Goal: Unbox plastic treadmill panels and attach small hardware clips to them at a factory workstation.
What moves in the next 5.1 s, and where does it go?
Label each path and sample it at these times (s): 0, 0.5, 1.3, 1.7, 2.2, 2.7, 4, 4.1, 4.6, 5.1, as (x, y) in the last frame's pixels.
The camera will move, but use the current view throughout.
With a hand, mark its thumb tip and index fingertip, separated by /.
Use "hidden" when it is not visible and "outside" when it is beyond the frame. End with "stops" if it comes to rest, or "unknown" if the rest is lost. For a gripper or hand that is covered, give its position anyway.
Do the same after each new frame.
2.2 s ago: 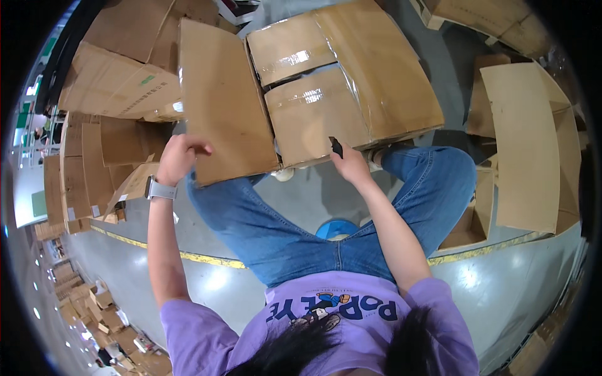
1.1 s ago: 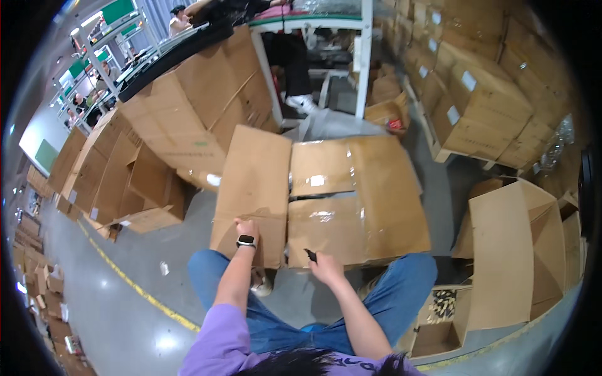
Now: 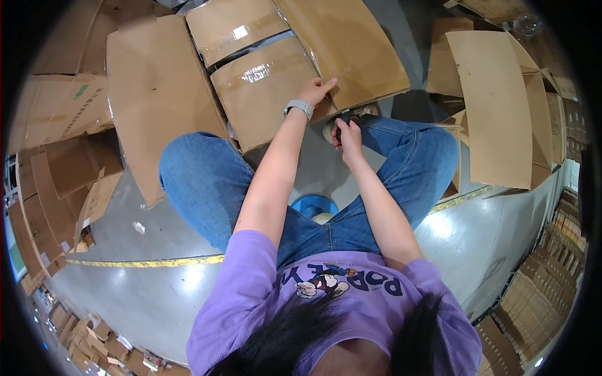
large cardboard box: (263, 66) (268, 53) (256, 47) (278, 26) (294, 46) (306, 49) (310, 64) (297, 58) (303, 58) (315, 89)
black box cutter: (342, 122) (342, 119) outside outside (451, 64) (437, 110) (374, 101) (368, 101) (362, 111) (372, 164)
left hand: (335, 77)/(327, 91) (338, 71)/(332, 87) (366, 77)/(357, 93) (419, 71)/(407, 68) (379, 71)/(381, 72) (273, 45)/(251, 44) (314, 147)/(314, 145) (324, 145)/(324, 140) (285, 137)/(285, 137) (289, 180)/(282, 177)
right hand: (338, 119)/(338, 125) (340, 126)/(341, 128) outside outside (441, 63)/(447, 63) (434, 100)/(424, 109) (376, 111)/(380, 101) (372, 110)/(375, 100) (362, 121)/(367, 110) (368, 177)/(369, 163)

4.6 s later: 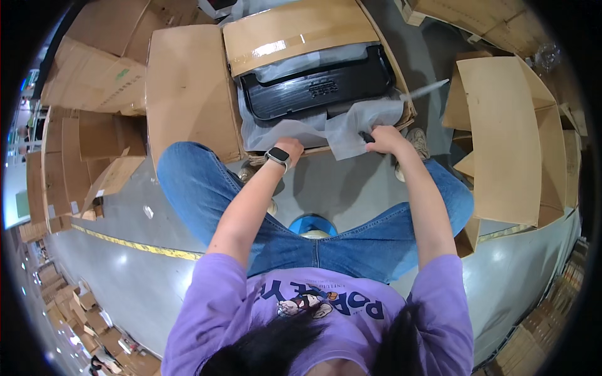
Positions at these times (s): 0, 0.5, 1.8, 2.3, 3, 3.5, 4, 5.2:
large cardboard box: (315, 80) (322, 109) (313, 102) (318, 95) (327, 107) (324, 117) stops
black box cutter: (368, 137) (370, 189) (388, 75) (343, 19) (349, 101) (465, 234) hidden hidden
left hand: (293, 153)/(293, 153) (288, 192)/(282, 190) (244, 136)/(237, 140) (247, 138)/(238, 144) (243, 120)/(232, 122) (282, 136)/(281, 130) (302, 140)/(297, 143) (123, 365)/(87, 284)
right hand: (366, 146)/(374, 136) (363, 200)/(368, 188) (377, 63)/(378, 66) (339, 21)/(348, 19) (347, 109)/(352, 101) (462, 229)/(458, 231) (431, 216)/(440, 218) (474, 327)/(472, 322)

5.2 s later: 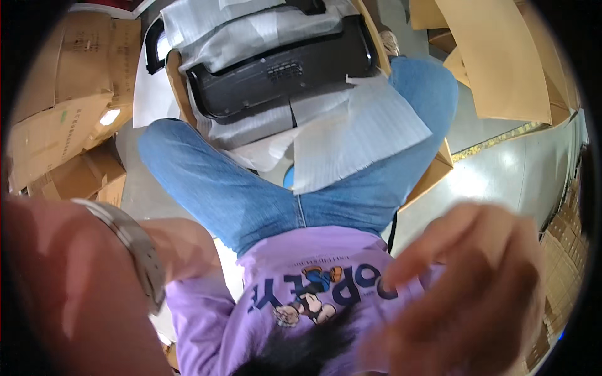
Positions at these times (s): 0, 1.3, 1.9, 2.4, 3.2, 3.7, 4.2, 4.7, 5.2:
black plastic treadmill panel: (284, 73) (284, 73) (296, 70) (276, 35) (308, 164) stops

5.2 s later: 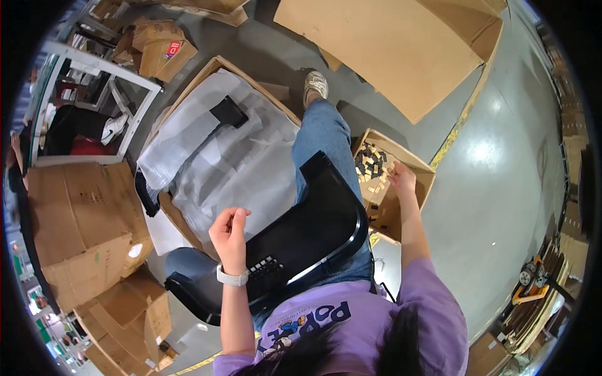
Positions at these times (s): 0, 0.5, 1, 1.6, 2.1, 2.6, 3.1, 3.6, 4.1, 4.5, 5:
small black adhesive pad: (391, 171) (271, 176) (183, 267) (185, 263) (192, 263) (196, 261) (202, 260) (235, 217) (211, 254) (226, 252) (292, 258)
left hand: (240, 210)/(246, 214) (221, 249)/(224, 245) (190, 270)/(183, 270) (198, 272)/(191, 271) (200, 270)/(195, 269) (206, 269)/(201, 268) (207, 269)/(204, 271) (198, 278)/(197, 281) (210, 254)/(215, 252) (216, 255)/(228, 259) (190, 264)/(201, 268)
right hand: (397, 166)/(394, 162) (283, 179)/(259, 159) (190, 274)/(182, 266) (202, 269)/(180, 261) (210, 272)/(188, 260) (210, 266)/(189, 258) (219, 267)/(206, 259) (239, 216)/(239, 215) (225, 262)/(216, 265) (235, 254)/(232, 247) (293, 254)/(297, 251)

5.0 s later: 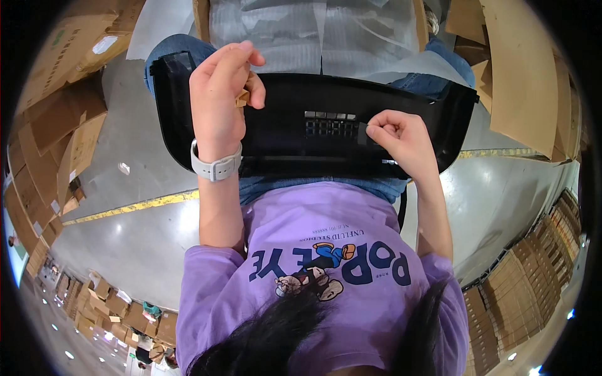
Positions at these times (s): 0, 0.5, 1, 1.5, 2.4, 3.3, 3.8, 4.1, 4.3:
left hand: (246, 43)/(260, 60) (253, 58)/(265, 70) (262, 64)/(273, 75) (304, 177)/(285, 159) unknown
right hand: (372, 131)/(372, 131) (366, 128)/(369, 127) (356, 122)/(372, 125) (387, 132)/(392, 122) (417, 39)/(417, 18) (355, 53)/(355, 47) (358, 49)/(355, 50) (361, 51)/(357, 51) (366, 55)/(362, 56)

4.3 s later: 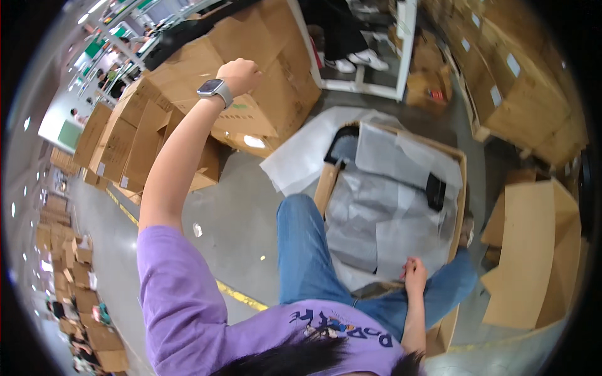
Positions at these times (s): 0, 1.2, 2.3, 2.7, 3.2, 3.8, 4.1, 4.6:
black plastic treadmill panel: (388, 164) (388, 164) (406, 216) (408, 214) (443, 253) (458, 296) (461, 298) (438, 277)
small white foam sheet: (397, 157) (394, 161) (382, 203) (345, 157) (244, 207) (271, 263) stops
large white foam sheet: (376, 216) (376, 216) (376, 216) (376, 216) (376, 216) (421, 214) (412, 210) (285, 166)
left hand: (257, 74)/(250, 78) (360, 165)/(356, 164) (362, 227)/(357, 221) (328, 173)/(316, 171) (268, 212)/(253, 206) (403, 239)/(400, 221) (394, 216)/(395, 216) (250, 226)/(245, 221)
right hand: (410, 260)/(408, 260) (414, 264)/(413, 261) (405, 240)/(413, 244) (415, 235)/(417, 239) (450, 295)/(452, 302) (446, 340)/(443, 343) (448, 339)/(443, 343) (439, 326)/(442, 333)

